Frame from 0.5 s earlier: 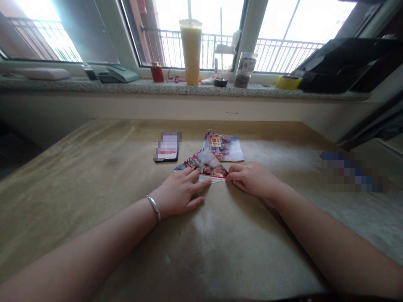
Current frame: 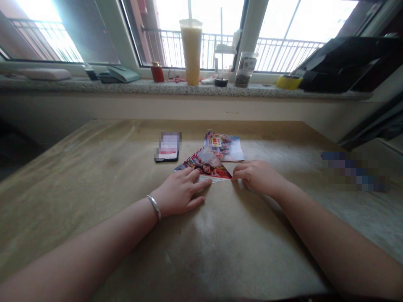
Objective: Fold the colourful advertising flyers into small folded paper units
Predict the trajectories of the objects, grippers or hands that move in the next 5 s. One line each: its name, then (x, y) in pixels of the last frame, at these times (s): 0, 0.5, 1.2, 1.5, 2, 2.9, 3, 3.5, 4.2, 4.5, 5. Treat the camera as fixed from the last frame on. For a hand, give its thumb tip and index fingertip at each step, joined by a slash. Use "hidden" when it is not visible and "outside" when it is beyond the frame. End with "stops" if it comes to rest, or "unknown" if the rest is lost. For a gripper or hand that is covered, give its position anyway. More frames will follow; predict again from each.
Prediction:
left hand: (206, 200)/(212, 182) (206, 199)/(212, 181) (206, 199)/(212, 182) (206, 199)/(213, 182) (207, 198)/(214, 184) (188, 190)/(202, 190) (188, 190)/(202, 190) (181, 187)/(197, 192) (179, 185)/(191, 193) (176, 184)/(186, 194) (181, 188)/(194, 191)
right hand: (244, 177)/(234, 183) (247, 177)/(235, 182) (227, 183)/(217, 185) (224, 184)/(215, 184) (223, 183)/(215, 184) (223, 183)/(217, 185) (223, 183)/(217, 185) (223, 183)/(217, 185) (224, 183)/(218, 185) (224, 185)/(218, 186) (222, 186)/(210, 184)

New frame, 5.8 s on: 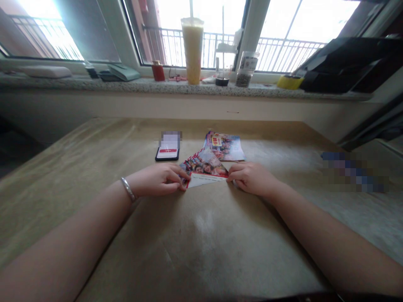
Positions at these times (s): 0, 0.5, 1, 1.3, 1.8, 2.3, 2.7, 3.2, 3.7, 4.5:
colourful folded advertising flyer: (205, 167) (206, 168) (210, 173) (215, 177) (210, 177) (208, 168) (209, 165) (212, 170) (219, 174) (224, 174)
left hand: (180, 186)/(185, 194) (190, 182)/(190, 184) (196, 184)/(204, 183) (200, 191)/(206, 189) (195, 181)/(198, 179) (194, 180)/(201, 167) (196, 186)/(206, 177) (197, 190)/(208, 181) (196, 192)/(208, 184) (199, 192)/(212, 185)
right hand: (235, 178)/(228, 184) (241, 172)/(234, 177) (232, 167)/(222, 159) (231, 167)/(221, 159) (229, 172)/(224, 173) (230, 171)/(221, 165) (225, 176)/(221, 169) (227, 186)/(224, 190) (231, 177)/(234, 181) (232, 171)/(235, 174)

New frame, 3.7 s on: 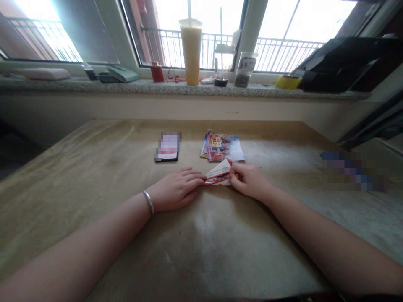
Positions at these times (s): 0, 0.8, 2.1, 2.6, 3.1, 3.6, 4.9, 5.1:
left hand: (196, 193)/(208, 184) (199, 193)/(212, 186) (200, 200)/(212, 190) (201, 198)/(213, 189) (200, 194)/(212, 189) stops
right hand: (231, 178)/(234, 182) (232, 172)/(235, 175) (217, 182)/(223, 183) (217, 178)/(221, 180) (217, 180)/(219, 181) (217, 180)/(220, 182) (214, 182)/(218, 182) (214, 182)/(218, 182)

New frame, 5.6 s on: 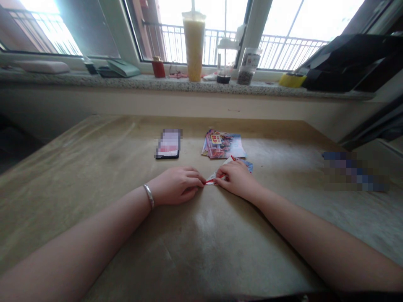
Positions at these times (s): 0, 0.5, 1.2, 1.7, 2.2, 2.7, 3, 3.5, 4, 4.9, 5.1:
left hand: (196, 189)/(205, 190) (194, 186)/(203, 187) (199, 189)/(209, 187) (198, 188)/(208, 187) (198, 188)/(207, 187) (201, 190)/(213, 186) (200, 190)/(211, 186) (197, 188)/(207, 187) (193, 185)/(199, 187) (198, 186)/(208, 182) (198, 185)/(208, 182)
right hand: (215, 180)/(219, 180) (215, 180)/(218, 181) (215, 180)/(217, 179) (217, 183)/(210, 186) (219, 185)/(210, 186) (221, 185)/(212, 187) (224, 185)/(216, 186) (226, 186)/(221, 188) (227, 186)/(222, 188) (219, 183)/(213, 184) (220, 184)/(215, 185)

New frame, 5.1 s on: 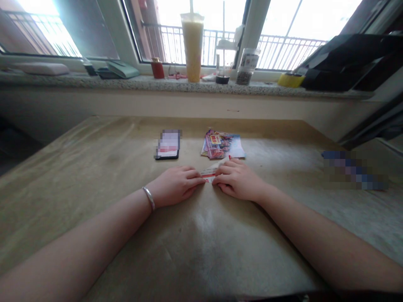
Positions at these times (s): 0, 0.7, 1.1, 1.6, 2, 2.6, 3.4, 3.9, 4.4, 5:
left hand: (197, 186)/(207, 183) (198, 187)/(208, 183) (199, 190)/(211, 183) (199, 191)/(209, 182) (198, 191)/(209, 182) (198, 188)/(207, 183) (185, 185)/(191, 189) (187, 186)/(189, 190) (192, 185)/(197, 189) (196, 186)/(206, 182)
right hand: (220, 184)/(215, 185) (220, 182)/(215, 182) (224, 181)/(219, 182) (229, 180)/(225, 183) (234, 180)/(229, 183) (241, 180)/(236, 184) (247, 180)/(240, 185) (243, 175)/(241, 176) (231, 174)/(229, 172) (226, 172)/(227, 174)

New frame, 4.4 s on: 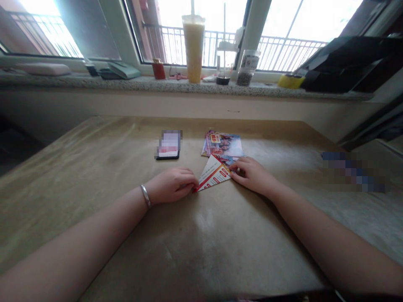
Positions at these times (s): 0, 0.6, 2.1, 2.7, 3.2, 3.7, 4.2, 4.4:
colourful folded advertising flyer: (215, 172) (210, 179) (209, 184) (207, 186) (206, 181) (206, 182) (206, 177) (206, 175)
left hand: (192, 185)/(198, 189) (197, 186)/(207, 182) (198, 185)/(209, 167) (195, 173)/(205, 169) (192, 177)/(195, 177) (192, 181)/(197, 182) (189, 179)/(192, 179) (191, 180)/(196, 178)
right hand: (231, 175)/(229, 172) (227, 172)/(227, 174) (217, 182)/(208, 171) (214, 185)/(201, 180) (216, 197)/(208, 186) (223, 197)/(210, 186) (227, 186)/(215, 180) (227, 181)/(217, 180)

